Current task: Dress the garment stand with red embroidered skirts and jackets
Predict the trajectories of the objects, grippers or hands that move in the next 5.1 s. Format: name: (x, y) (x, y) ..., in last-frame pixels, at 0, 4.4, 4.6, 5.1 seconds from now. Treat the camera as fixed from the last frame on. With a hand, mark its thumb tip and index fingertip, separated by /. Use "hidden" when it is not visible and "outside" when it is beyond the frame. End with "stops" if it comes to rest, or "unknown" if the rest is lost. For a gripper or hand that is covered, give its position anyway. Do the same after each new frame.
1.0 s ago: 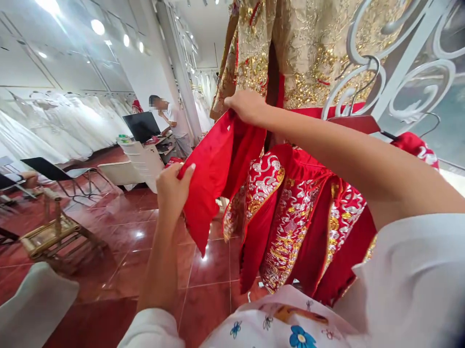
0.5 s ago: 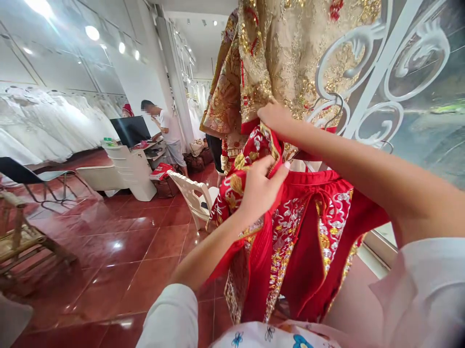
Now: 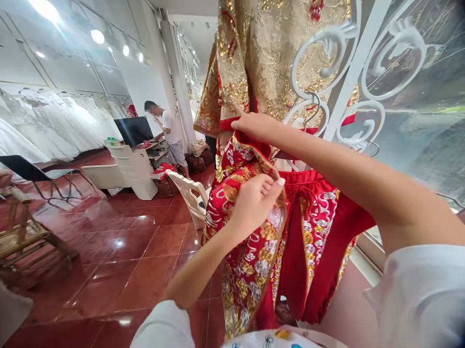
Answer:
red embroidered jacket: (246, 227) (227, 195) (226, 213) (288, 260)
left hand: (277, 176)/(273, 178) (238, 152)/(243, 136) (296, 165)/(308, 145) (309, 203)/(290, 204)
right hand: (237, 128)/(238, 131) (336, 190)/(334, 184) (336, 198)/(333, 191) (345, 212)/(341, 198)

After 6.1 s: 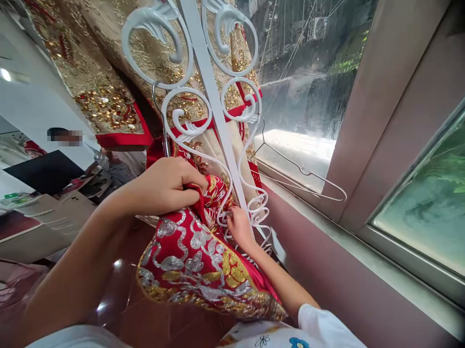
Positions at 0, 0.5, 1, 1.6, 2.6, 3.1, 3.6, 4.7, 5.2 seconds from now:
red embroidered jacket: (200, 256) (191, 259) (200, 255) (214, 244) (157, 218) (172, 222) (166, 217) (173, 223) (158, 225)
left hand: (201, 194)/(189, 207) (198, 193)/(193, 208) (198, 185)/(194, 205) (226, 171)/(241, 174) (273, 176)/(271, 162) (263, 184)/(266, 171) (253, 178)/(270, 167) (243, 245)/(245, 250) (150, 181)/(147, 172)

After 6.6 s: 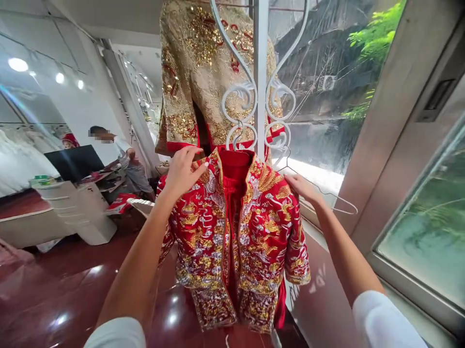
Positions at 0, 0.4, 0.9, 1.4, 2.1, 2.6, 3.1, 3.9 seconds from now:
red embroidered jacket: (234, 224) (233, 234) (242, 232) (239, 229) (245, 214) (241, 217) (241, 213) (241, 209)
left hand: (207, 165)/(205, 159) (208, 171)/(201, 179) (208, 178)/(198, 166) (226, 233)/(223, 232) (240, 223)/(243, 224) (235, 267)/(232, 274) (239, 297)/(239, 296) (253, 310)/(250, 309)
right hand: (279, 172)/(277, 185) (269, 169)/(269, 178) (273, 169)/(279, 172) (254, 219)/(258, 219) (247, 217)/(249, 217) (262, 253)/(262, 247) (262, 291)/(264, 283) (265, 307)/(268, 300)

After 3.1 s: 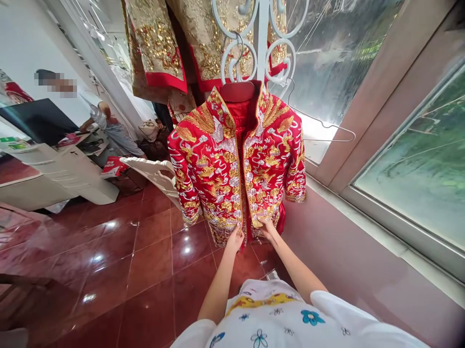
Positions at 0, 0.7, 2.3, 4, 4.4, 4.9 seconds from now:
left hand: (240, 225)/(239, 224) (251, 229)/(248, 230) unknown
right hand: (257, 218)/(259, 215) (260, 227)/(262, 224) (255, 234)/(259, 232) unknown

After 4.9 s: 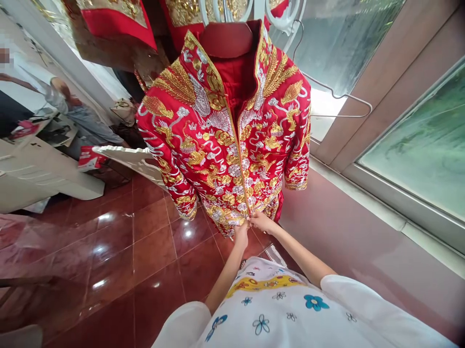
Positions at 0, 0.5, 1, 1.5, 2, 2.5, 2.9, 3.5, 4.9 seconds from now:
red embroidered jacket: (232, 135) (235, 137) (234, 133) (235, 136) (235, 131) (235, 131) (236, 138) (234, 133) (237, 121)
red embroidered skirt: (238, 77) (238, 77) (238, 77) (238, 77) (238, 77) (238, 77) (238, 77) (238, 77) (236, 198)
dark red wooden hanger: (227, 40) (227, 40) (227, 40) (227, 40) (227, 40) (227, 40) (227, 40) (227, 40) (240, 27)
left hand: (250, 218)/(245, 213) (248, 218)/(243, 212) (248, 218)/(246, 215) (251, 221)/(250, 219) (253, 218)/(253, 223) (244, 195)/(245, 195) (250, 185)/(243, 188) (232, 147)/(228, 158) (169, 93)/(158, 100)
right hand: (250, 218)/(254, 223) (251, 217)/(253, 222) (252, 216)/(251, 216) (252, 217)/(253, 222) (246, 189)/(249, 197) (246, 192)/(250, 199) (241, 144)/(245, 156) (251, 69)/(246, 85) (308, 63)/(326, 81)

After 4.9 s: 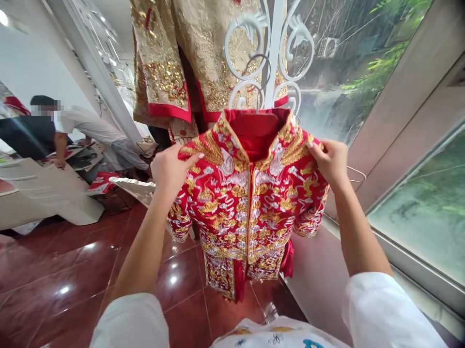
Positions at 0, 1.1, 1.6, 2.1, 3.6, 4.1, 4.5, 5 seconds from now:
red embroidered jacket: (249, 189) (254, 253) (256, 246) (256, 261) hidden hidden hidden hidden
red embroidered skirt: (246, 273) (253, 312) (253, 312) (253, 312) hidden hidden hidden hidden
dark red wooden hanger: (256, 124) (254, 217) (254, 217) (254, 217) hidden hidden hidden hidden
white wire hanger: (356, 176) (356, 176) (365, 133) (286, 135) hidden hidden hidden hidden
left hand: (196, 156)/(185, 159) (228, 230)/(223, 229) (240, 213)/(237, 203) (224, 175)/(204, 153) unknown
right hand: (306, 146)/(321, 159) (305, 200)/(306, 189) (410, 137)/(419, 139) (339, 114)/(342, 120) unknown

